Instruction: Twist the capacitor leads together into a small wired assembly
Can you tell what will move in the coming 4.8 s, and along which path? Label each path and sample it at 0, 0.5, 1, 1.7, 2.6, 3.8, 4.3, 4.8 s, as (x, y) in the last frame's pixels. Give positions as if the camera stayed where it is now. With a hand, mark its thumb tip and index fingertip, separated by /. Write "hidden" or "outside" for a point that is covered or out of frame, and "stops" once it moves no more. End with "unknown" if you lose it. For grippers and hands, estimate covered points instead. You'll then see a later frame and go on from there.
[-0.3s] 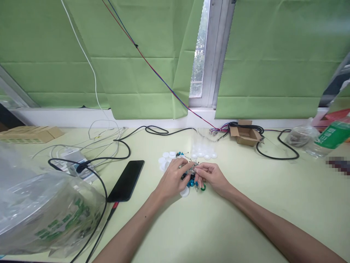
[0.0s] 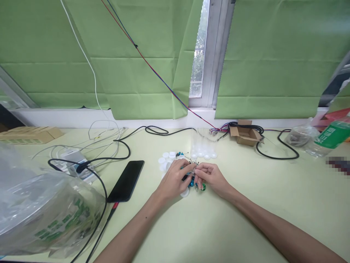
clear plastic tube: (188, 172) (186, 170) (186, 171) (186, 170) (186, 170) (177, 163) stops
green bell with metal clip: (191, 173) (186, 171) (185, 173) (184, 171) (185, 172) (174, 169) stops
left hand: (190, 174)/(198, 167) (190, 172)/(194, 166) (192, 173)/(195, 169) (192, 172)/(194, 167) (193, 173)/(195, 169) (186, 161)/(184, 156) stops
right hand: (196, 170)/(195, 175) (200, 168)/(193, 169) (199, 171)/(193, 171) (199, 168)/(193, 170) (197, 171)/(196, 178) (196, 174)/(194, 178) (197, 172)/(194, 176) (197, 182)/(194, 183)

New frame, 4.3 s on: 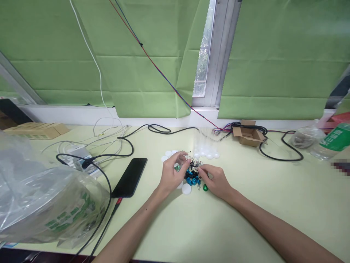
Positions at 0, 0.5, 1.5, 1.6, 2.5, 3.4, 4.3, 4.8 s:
clear plastic tube: (181, 162) (179, 161) (178, 161) (178, 161) (180, 161) (186, 165) (193, 172) (189, 168)
green bell with black clip: (206, 188) (207, 184) (210, 178) (210, 178) hidden (211, 180) stops
left hand: (189, 160)/(189, 156) (187, 159)/(186, 156) (187, 157)/(185, 155) (187, 158)/(185, 155) (187, 158)/(187, 156) (193, 165)/(193, 160) (199, 176)/(201, 171) (198, 170)/(198, 164)
right hand: (199, 170)/(197, 175) (199, 180)/(196, 181) (206, 177)/(205, 177) (206, 177)/(205, 177) (201, 175)/(204, 178) (205, 165)/(204, 168) (205, 171)/(201, 171) (206, 168)/(202, 163)

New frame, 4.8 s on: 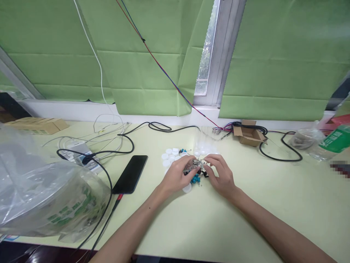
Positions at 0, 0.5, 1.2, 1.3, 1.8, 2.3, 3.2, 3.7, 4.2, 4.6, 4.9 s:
clear plastic tube: (190, 166) (175, 155) (176, 155) (176, 155) (186, 161) (190, 165) (192, 168) stops
white plastic cap: (188, 188) (188, 188) (186, 187) (186, 186) (200, 160) (200, 164) (198, 166) stops
left hand: (199, 168)/(199, 162) (186, 149)/(185, 151) (186, 150)/(185, 151) (187, 151)/(186, 152) (193, 162)/(193, 155) (193, 167)/(197, 159) (194, 171)/(200, 164) (194, 171)/(199, 168) (195, 172)/(198, 169) (196, 171)/(194, 172) (196, 171)/(191, 174)
right hand: (207, 166)/(203, 161) (192, 182)/(188, 177) (189, 191)/(183, 186) (189, 189)/(184, 186) (203, 165)/(198, 156) (203, 169)/(200, 161) (201, 171)/(198, 163) stops

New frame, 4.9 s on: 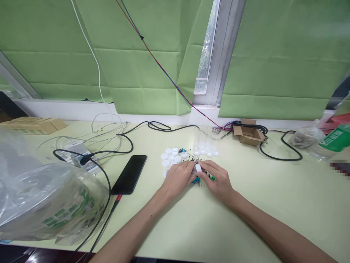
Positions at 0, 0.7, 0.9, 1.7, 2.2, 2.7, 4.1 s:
clear plastic tube: (194, 169) (193, 171) (193, 171) (196, 170) (199, 169) (204, 168) (205, 173)
white plastic cap: (198, 168) (198, 169) (198, 168) (202, 170) (208, 166) (220, 161) (220, 166)
left hand: (195, 171)/(191, 174) (197, 173)/(192, 172) (197, 172)/(192, 172) (194, 175)/(198, 171) (201, 174)/(202, 166) (203, 174)/(203, 166) (199, 168)/(194, 182)
right hand: (200, 172)/(196, 164) (199, 173)/(196, 163) (200, 173)/(196, 164) (198, 174)/(197, 166) (205, 166)/(202, 163) (215, 158)/(212, 159) (213, 160)/(214, 169)

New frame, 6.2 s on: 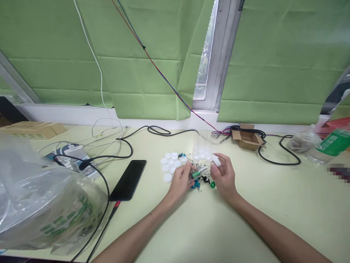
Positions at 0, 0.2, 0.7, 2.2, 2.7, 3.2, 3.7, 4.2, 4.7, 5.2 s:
clear plastic tube: (202, 169) (203, 169) (207, 168) (190, 143) stops
white plastic cap: (216, 160) (216, 159) (217, 158) hidden hidden (190, 132) stops
green bell with metal clip: (196, 175) (197, 175) (202, 175) (189, 148) stops
left hand: (191, 161)/(197, 173) (193, 163)/(199, 173) (200, 172)/(203, 178) (204, 182)/(202, 190) (204, 182)/(204, 188) (205, 187)/(204, 192) (194, 173)/(195, 175) (191, 169)/(192, 172) stops
right hand: (212, 164)/(213, 156) (213, 163)/(213, 155) (214, 163)/(214, 156) (187, 136)/(188, 131) (188, 135)/(187, 130) (201, 160)/(199, 163) (210, 156)/(208, 164) (199, 168)/(196, 167) stops

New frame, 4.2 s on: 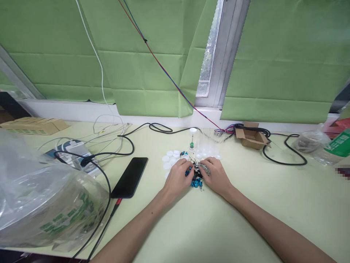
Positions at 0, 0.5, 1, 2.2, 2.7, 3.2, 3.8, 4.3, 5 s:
left hand: (193, 168)/(194, 171) (193, 167)/(194, 171) (192, 167)/(193, 171) (191, 166)/(193, 171) (184, 161)/(186, 165) (182, 164)/(183, 162) (182, 164)/(185, 161) (182, 163)/(184, 160) (182, 161)/(182, 162)

